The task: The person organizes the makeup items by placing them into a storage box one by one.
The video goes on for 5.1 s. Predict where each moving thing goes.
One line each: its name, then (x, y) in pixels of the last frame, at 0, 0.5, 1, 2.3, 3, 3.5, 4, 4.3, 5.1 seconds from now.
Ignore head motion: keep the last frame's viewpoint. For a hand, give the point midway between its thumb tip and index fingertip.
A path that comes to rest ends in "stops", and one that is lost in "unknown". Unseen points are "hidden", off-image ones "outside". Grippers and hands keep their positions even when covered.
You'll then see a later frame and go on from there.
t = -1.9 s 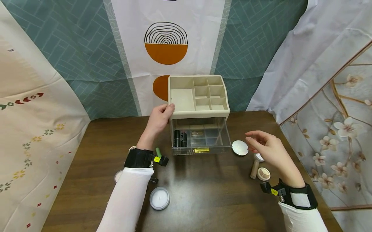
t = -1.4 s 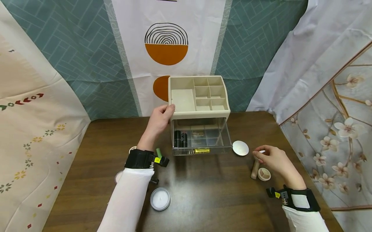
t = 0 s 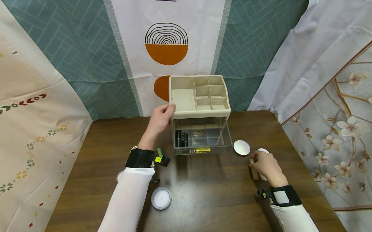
beige makeup stick: (253, 169) (249, 168) (249, 169) (252, 166) (250, 156) (251, 149) (247, 140) (240, 136) (226, 131)
right hand: (250, 161) (245, 163) (245, 164) (249, 160) (246, 149) (246, 142) (241, 133) (234, 129) (220, 124)

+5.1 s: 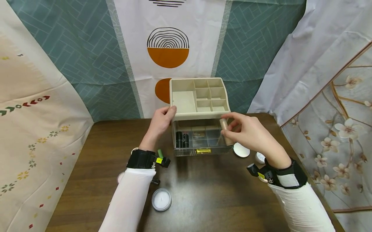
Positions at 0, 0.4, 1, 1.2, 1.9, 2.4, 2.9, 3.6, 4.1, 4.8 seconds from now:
beige makeup stick: (226, 132) (221, 132) (207, 134) (202, 134) (195, 136) (192, 137) stops
right hand: (220, 125) (214, 126) (201, 129) (196, 130) (189, 133) (187, 135) (187, 134) (187, 133) (190, 129) (227, 96)

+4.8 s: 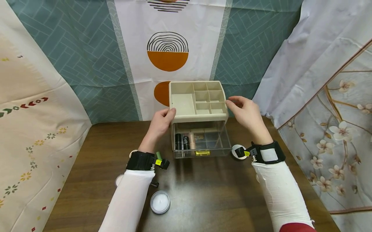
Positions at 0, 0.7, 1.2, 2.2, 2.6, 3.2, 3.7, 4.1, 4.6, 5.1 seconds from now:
slim black lipstick tube: (154, 184) (154, 184) (154, 184) (154, 184) (153, 182) (153, 182) (153, 182) (154, 179) (160, 165) (164, 151)
left hand: (173, 113) (173, 114) (168, 115) (146, 174) (150, 183) (148, 184) (149, 185) (150, 182) (157, 167) (162, 145)
right hand: (226, 99) (222, 110) stops

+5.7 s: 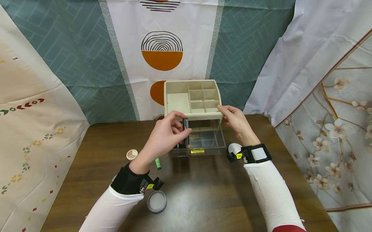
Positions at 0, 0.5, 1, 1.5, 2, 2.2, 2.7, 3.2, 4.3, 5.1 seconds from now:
slim black lipstick tube: (186, 131) (195, 134) (196, 134) hidden hidden hidden hidden hidden (192, 140) (192, 140)
left hand: (187, 126) (198, 129) (198, 135) (195, 139) (194, 139) (195, 138) (195, 138) (196, 135) (179, 128) (138, 159)

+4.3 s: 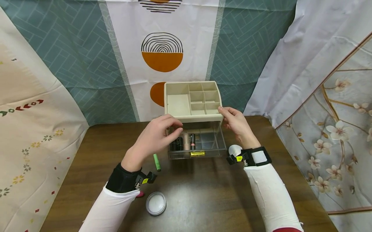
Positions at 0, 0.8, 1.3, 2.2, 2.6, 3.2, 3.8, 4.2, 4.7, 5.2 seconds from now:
pink lip balm tube: (140, 195) (140, 195) (140, 195) (137, 190) (138, 189) (139, 181) (142, 152) (155, 139) (168, 134) (180, 135)
left hand: (180, 130) (138, 161) (140, 190) (138, 193) (138, 193) (140, 181) (141, 150) (155, 134) (166, 127) (179, 128)

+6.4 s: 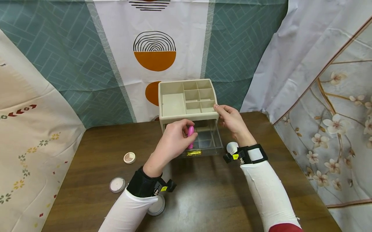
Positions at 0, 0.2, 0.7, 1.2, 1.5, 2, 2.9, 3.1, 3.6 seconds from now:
pink lip balm tube: (191, 137) (192, 137) (195, 136) (197, 136) (199, 137) (198, 138) (198, 140) stops
left hand: (194, 131) (196, 132) (198, 132) (199, 132) (200, 139) (199, 141) (197, 139) (198, 139) (199, 136)

